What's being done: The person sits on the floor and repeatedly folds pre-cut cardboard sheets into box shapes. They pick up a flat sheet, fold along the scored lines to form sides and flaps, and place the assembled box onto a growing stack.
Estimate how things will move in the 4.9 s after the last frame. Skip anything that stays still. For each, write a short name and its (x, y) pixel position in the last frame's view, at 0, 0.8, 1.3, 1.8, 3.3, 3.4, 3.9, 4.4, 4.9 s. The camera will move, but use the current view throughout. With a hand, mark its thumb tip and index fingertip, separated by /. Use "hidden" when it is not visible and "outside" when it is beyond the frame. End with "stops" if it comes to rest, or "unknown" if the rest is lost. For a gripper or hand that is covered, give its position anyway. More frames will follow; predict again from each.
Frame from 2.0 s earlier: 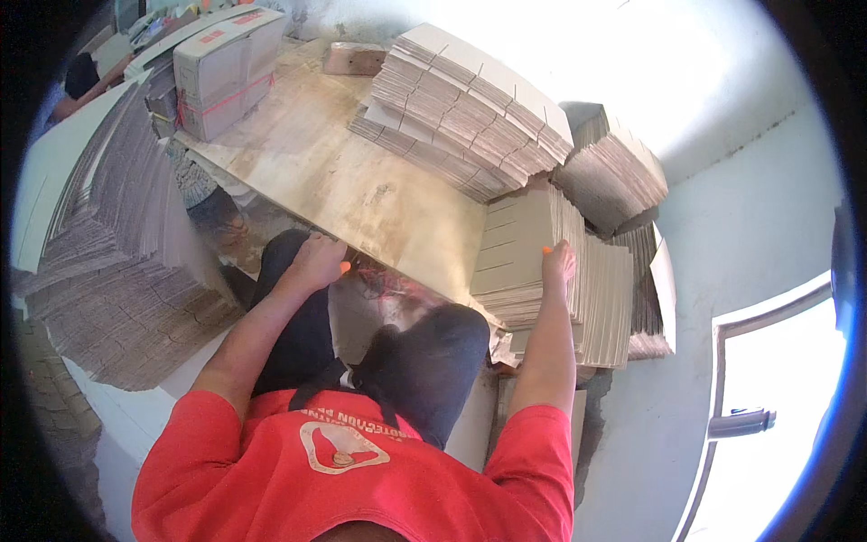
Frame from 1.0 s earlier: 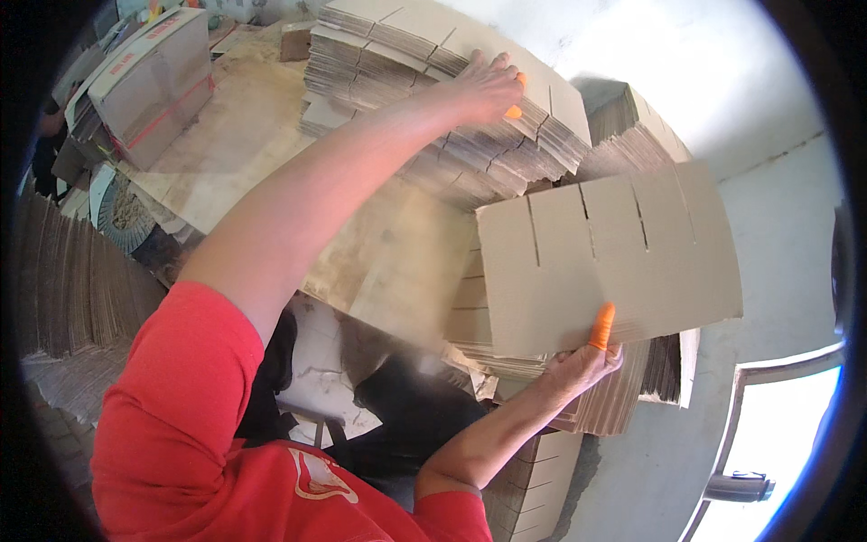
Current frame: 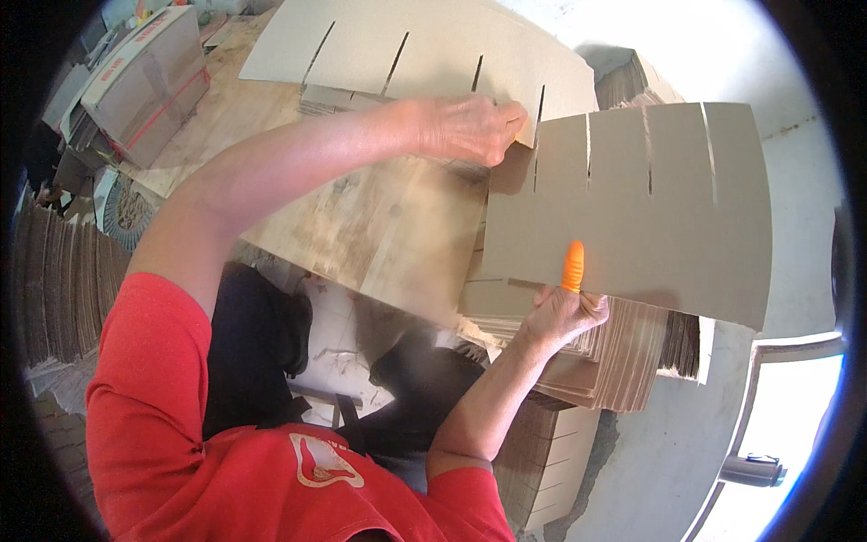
short slotted cardboard sheet: (630, 210) (621, 194) (610, 183) (612, 188) (606, 172) (599, 175) (588, 190) (583, 189) (579, 180)
long slotted cardboard sheet: (427, 57) (380, 189) (404, 194) (401, 194) (394, 213) (395, 215) hidden hidden hidden
long slotted cardboard sheet: hidden (471, 26) (477, 20) (476, 20) (410, 70) (411, 68) (382, 161) (400, 182) (395, 187)
long slotted cardboard sheet: hidden hidden hidden hidden hidden hidden (480, 35) (471, 35) (435, 26)
left hand: (475, 130)/(485, 120) (509, 211)/(525, 169) (521, 62)/(511, 53) (515, 58)/(527, 54) (470, 150)/(480, 141) (463, 155)/(472, 147) (474, 275)/(490, 238) (500, 57)/(500, 56) (483, 65)/(490, 58)
right hand: (573, 265)/(570, 266) (557, 248)/(557, 234) (523, 238)/(532, 233) (530, 246)/(531, 238) (525, 231)/(517, 236) (537, 243)/(529, 253) (540, 254)/(537, 238) (534, 248)/(530, 233) (531, 264)/(528, 229)

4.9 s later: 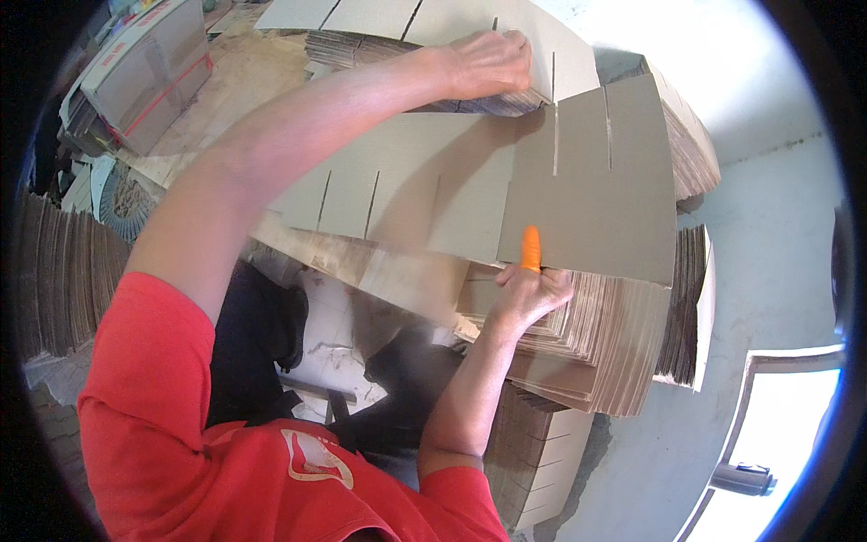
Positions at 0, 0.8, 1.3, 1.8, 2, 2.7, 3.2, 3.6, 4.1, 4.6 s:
short slotted cardboard sheet: (587, 184) (591, 194) (574, 189) (582, 192) (575, 186) (569, 172) (478, 243) (428, 221) (458, 230) (464, 233)
long slotted cardboard sheet: hidden hidden hidden hidden hidden hidden (378, 248) (315, 241) (329, 239) (338, 242)
long slotted cardboard sheet: (400, 183) (391, 264) hidden hidden hidden hidden (375, 227) (309, 203) (324, 196) (314, 178)
long slotted cardboard sheet: (447, 20) (391, 129) (416, 189) (420, 193) (414, 193) (405, 197) (400, 199) (341, 171) (351, 166) (381, 156)
long slotted cardboard sheet: hidden (491, 27) (494, 26) (452, 25) (450, 26) (353, 142) (405, 175) (344, 148) (356, 143) (390, 122)
left hand: (493, 62)/(501, 55) (466, 212)/(472, 200) (515, 64)/(520, 48) (506, 67)/(514, 63) (515, 72)/(519, 67) (460, 243)/(511, 198) (307, 197)/(328, 154) (274, 201)/(262, 121) (192, 132)/(223, 114) (242, 63)/(273, 58)
right hand: (534, 267)/(533, 231) (563, 259)/(559, 259) (549, 255)/(540, 258) (564, 257)/(547, 255) (555, 262)/(554, 243) (543, 247)/(588, 205) (528, 146)/(524, 136) (463, 182)/(524, 159) (491, 320)/(490, 301) (488, 311)/(498, 291)

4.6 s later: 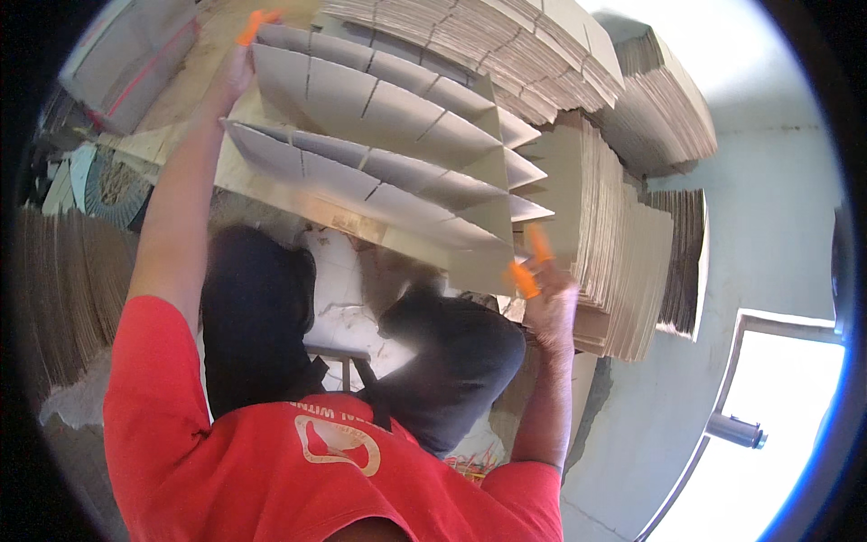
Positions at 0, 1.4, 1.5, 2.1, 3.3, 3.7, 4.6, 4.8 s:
long slotted cardboard sheet: (366, 201) (367, 232) (366, 233) (353, 236) (337, 217) stops
long slotted cardboard sheet: (386, 165) (386, 165) (386, 165) (346, 135) (351, 154) (351, 154) (329, 141) (339, 145)
long slotted cardboard sheet: (393, 111) (356, 91) (356, 91) (356, 91) (310, 102) (314, 91) (342, 94) (342, 94)
long slotted cardboard sheet: (406, 77) (306, 74) stops
short slotted cardboard sheet: (555, 183) (555, 176) (549, 174) (517, 163) (475, 161) (480, 153) (467, 157) (469, 162)
left hand: (248, 17)/(279, 13) (392, 204)/(392, 197) (392, 204)/(392, 197) (393, 204)/(395, 199) (407, 104)/(401, 97) (430, 113)/(419, 97) (399, 144)/(396, 146) (401, 149)/(397, 148)
right hand: (519, 265)/(528, 246) (627, 260)/(660, 222) (624, 256)/(657, 217) (593, 226)/(621, 182) (523, 232)/(540, 172) (512, 235)/(526, 163) (499, 242)/(506, 192) (489, 253)/(487, 218)

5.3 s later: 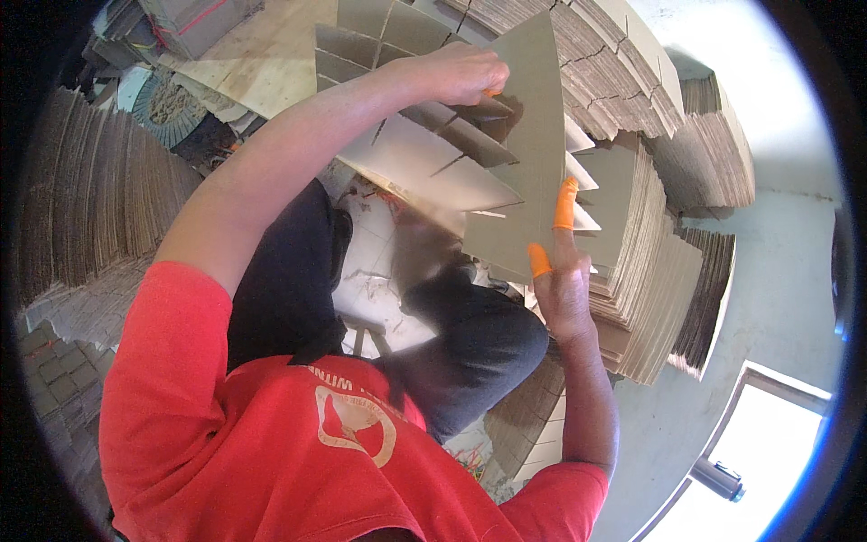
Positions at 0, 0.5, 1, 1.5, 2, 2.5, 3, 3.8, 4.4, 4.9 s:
long slotted cardboard sheet: (413, 169) (413, 169) (413, 169) (441, 181) (435, 172) (410, 174) (394, 176) (379, 185) (366, 170) (372, 168)
long slotted cardboard sheet: (433, 119) (433, 119) (433, 119) (433, 119) (433, 119) (433, 119) (433, 119) (368, 84) (342, 96) (343, 93)
long slotted cardboard sheet: (400, 61) (470, 81) stops
long slotted cardboard sheet: (423, 30) (392, 20) (478, 54) (382, 33) stops
short slotted cardboard sheet: (528, 149) (516, 151) (504, 157) (449, 243) stops
short slotted cardboard sheet: (611, 203) (611, 203) (611, 203) (609, 211) (635, 204) (702, 153) (559, 102) (506, 118) (480, 106) (482, 92)
left hand: (470, 95)/(467, 85) (459, 45)/(467, 40) (474, 37)/(484, 25) (404, 135)/(408, 129) (402, 118)/(411, 98) (405, 136)/(413, 114) (405, 131)/(404, 127) (397, 148)/(392, 140) (418, 132)/(412, 126) (420, 129)/(418, 123)
right hand: (537, 254)/(541, 225) (537, 267)/(548, 223) (525, 226)/(530, 177) (623, 244)/(645, 232) (640, 251)/(655, 251) (721, 276)/(756, 264) (637, 208)/(677, 174) (592, 220)/(631, 171) (525, 190)/(551, 129) (527, 167)/(548, 102)

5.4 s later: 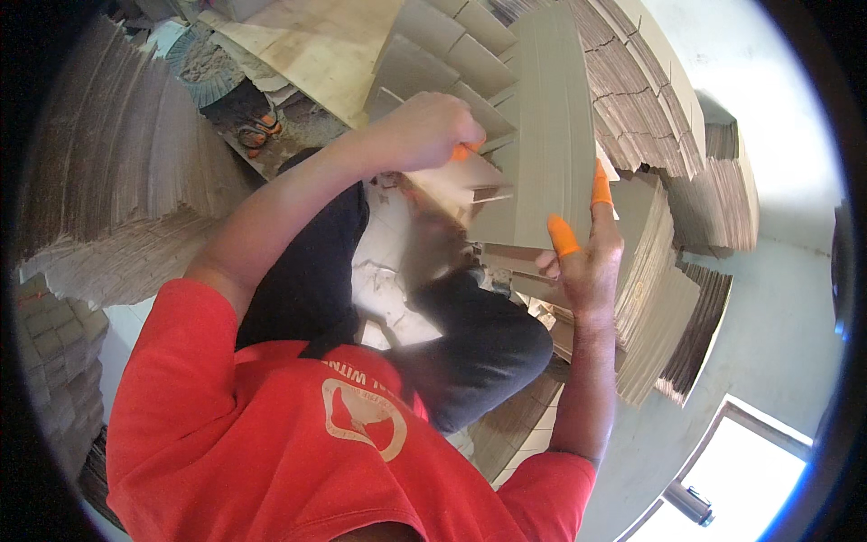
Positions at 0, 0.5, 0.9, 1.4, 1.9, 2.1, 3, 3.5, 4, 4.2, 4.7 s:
long slotted cardboard sheet: (440, 180) (447, 183) (441, 182) (428, 152) stops
long slotted cardboard sheet: (404, 106) (411, 95) (405, 104) (476, 125) (479, 132) (477, 129) (465, 110) stops
long slotted cardboard sheet: (440, 79) (440, 79) (440, 79) (440, 79) (440, 79) (440, 79) (485, 81) stops
long slotted cardboard sheet: (463, 45) (463, 45) (463, 45) (463, 45) (463, 45) (463, 45) (463, 45) (482, 45) (476, 42) (493, 50) (530, 75)
short slotted cardboard sheet: (545, 133) (542, 138) (543, 127) (548, 118) (537, 123) (539, 126) (530, 143) (528, 125) (521, 128) (506, 138) (498, 174)
left hand: (460, 152)/(458, 146) (474, 151)/(475, 144) (464, 156)/(467, 152) (464, 100)/(472, 96) (469, 101)/(467, 101) (464, 100)/(470, 100) (472, 66)/(468, 63) (492, 31)/(488, 29) (467, 21)/(468, 21) (469, 27)/(477, 28) (502, 65)/(531, 42)
right hand: (560, 220)/(595, 165) (559, 173)/(592, 123) (567, 160)/(587, 112) (568, 162)/(588, 107) (548, 173)/(564, 116) (549, 180)/(570, 132) (527, 187)/(547, 153) (525, 207)/(551, 153) (526, 203)/(554, 136) (508, 191)/(521, 156) (642, 275)/(664, 274)

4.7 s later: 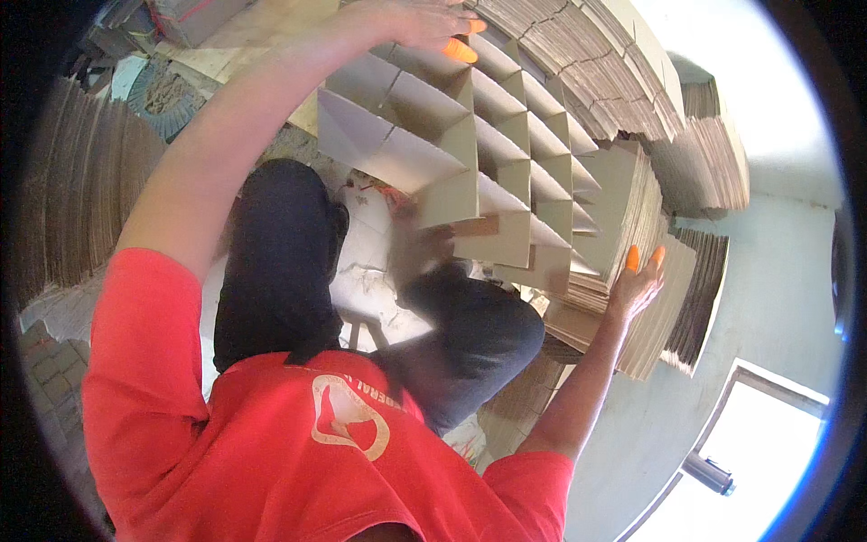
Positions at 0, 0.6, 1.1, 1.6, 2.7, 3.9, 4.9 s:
long slotted cardboard sheet: (400, 156) (400, 156) (407, 147) (411, 152) (390, 153) (373, 148) (389, 169)
long slotted cardboard sheet: (427, 108) (427, 108) (427, 108) (427, 108) (427, 108) (285, 89) hidden
long slotted cardboard sheet: (488, 57) (455, 36) stops
short slotted cardboard sheet: (610, 203) (619, 225) (621, 222) (684, 144) (405, 50) (403, 55) (425, 132)
left hand: (456, 50)/(483, 23) (489, 153)/(525, 105) (378, 88)/(381, 53) (363, 114)/(370, 73) (374, 115)/(374, 109) (372, 110)/(380, 102) (397, 117)/(429, 62)
right hand: (631, 247)/(655, 244) (608, 244)/(623, 244) (624, 236)/(639, 245) (725, 234)/(755, 218) (536, 85)/(562, 29) (463, 71)/(471, 33) (538, 92)/(563, 100)

